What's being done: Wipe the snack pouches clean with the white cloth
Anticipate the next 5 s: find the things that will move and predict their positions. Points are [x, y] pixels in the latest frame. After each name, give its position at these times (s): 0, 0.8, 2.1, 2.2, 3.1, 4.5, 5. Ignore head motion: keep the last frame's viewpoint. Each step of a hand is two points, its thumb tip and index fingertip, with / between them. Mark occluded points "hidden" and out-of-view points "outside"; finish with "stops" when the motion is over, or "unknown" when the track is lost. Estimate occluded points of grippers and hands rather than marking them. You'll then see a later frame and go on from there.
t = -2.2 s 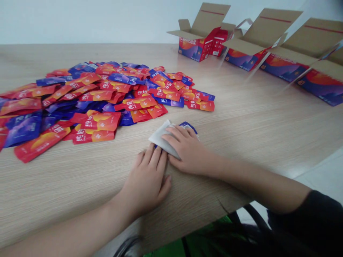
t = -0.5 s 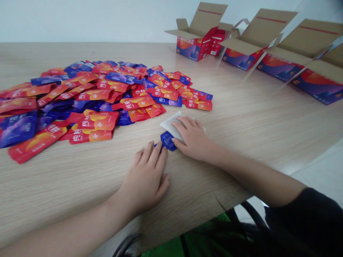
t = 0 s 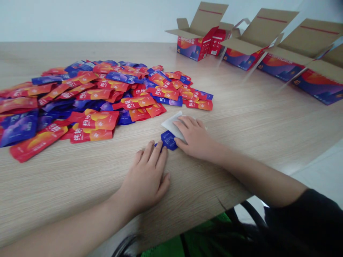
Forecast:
white folded cloth: [182, 127] [171, 138] [178, 133] [171, 139] [175, 134] [178, 132] [182, 129]
right hand: [175, 139]/[173, 124] [170, 149]/[165, 133] [172, 146]/[169, 130] [169, 152]/[165, 135] [170, 148]/[167, 131] [169, 145]/[170, 128] [171, 143]/[172, 125]

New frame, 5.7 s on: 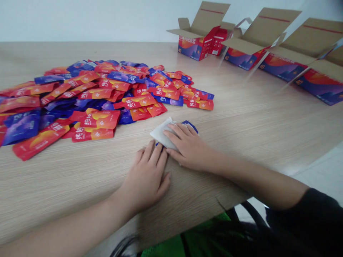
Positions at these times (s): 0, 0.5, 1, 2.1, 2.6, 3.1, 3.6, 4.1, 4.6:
white folded cloth: [173, 137] [172, 137] [173, 137] [173, 137] [173, 137] [171, 138] [175, 134] [181, 130] [185, 126]
right hand: [168, 149]/[165, 132] [167, 149]/[165, 132] [168, 149]/[166, 131] [168, 149]/[166, 131] [168, 149]/[165, 132] [165, 151]/[163, 132] [167, 148]/[167, 129] [170, 143]/[173, 125] [176, 137]/[177, 121]

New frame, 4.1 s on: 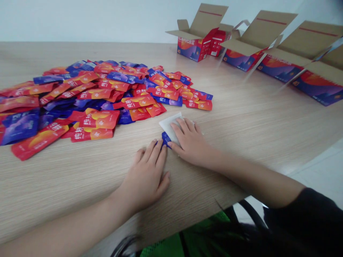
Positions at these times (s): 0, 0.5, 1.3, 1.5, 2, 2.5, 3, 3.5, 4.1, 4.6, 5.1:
white folded cloth: [180, 130] [184, 126] [175, 133] [187, 126] [175, 134] [173, 135] [180, 131] [187, 127] [185, 128] [181, 131] [173, 137]
right hand: [169, 143]/[172, 125] [175, 137]/[176, 121] [169, 146]/[167, 128] [178, 135]/[179, 119] [170, 145]/[169, 127] [166, 147]/[166, 130] [170, 143]/[172, 126] [176, 138]/[180, 121] [176, 138]/[178, 121] [174, 141]/[174, 125] [169, 149]/[167, 131]

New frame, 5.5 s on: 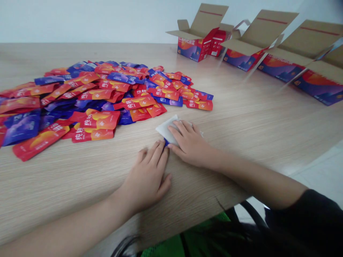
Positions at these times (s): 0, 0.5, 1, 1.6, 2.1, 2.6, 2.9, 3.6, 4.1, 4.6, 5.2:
white folded cloth: [177, 133] [183, 129] [187, 128] [186, 129] [186, 128] [181, 133] [179, 133] [176, 135] [184, 128] [186, 130] [183, 132]
right hand: [169, 145]/[169, 128] [173, 141]/[174, 125] [177, 138]/[179, 121] [176, 140]/[178, 122] [177, 139]/[179, 122] [174, 144]/[173, 127] [171, 146]/[171, 128] [169, 147]/[168, 130] [175, 140]/[177, 123] [178, 140]/[181, 123] [175, 143]/[177, 125]

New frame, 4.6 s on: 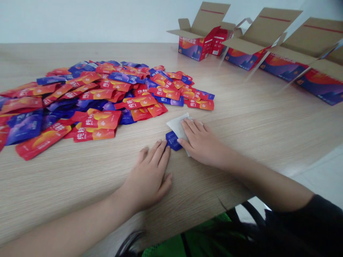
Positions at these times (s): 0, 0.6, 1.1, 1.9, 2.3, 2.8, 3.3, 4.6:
white folded cloth: [186, 130] [183, 132] [173, 139] [185, 129] [173, 138] [179, 133] [185, 129] [177, 135]
right hand: [178, 140]/[182, 122] [175, 143]/[178, 125] [167, 151]/[167, 132] [178, 140]/[180, 123] [168, 150]/[165, 133] [172, 146]/[171, 129] [177, 141]/[177, 125] [172, 148]/[169, 130]

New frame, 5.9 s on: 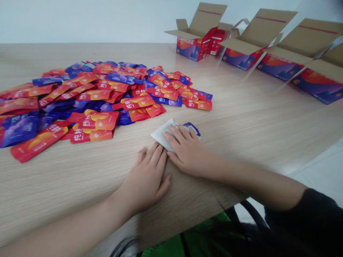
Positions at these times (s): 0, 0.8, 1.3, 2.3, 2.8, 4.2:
white folded cloth: [173, 138] [182, 132] [176, 136] [185, 129] [185, 130] [188, 128]
right hand: [168, 152]/[166, 133] [175, 143]/[176, 125] [169, 148]/[168, 130] [177, 140]/[178, 123] [178, 142]/[178, 124] [180, 139]/[181, 121]

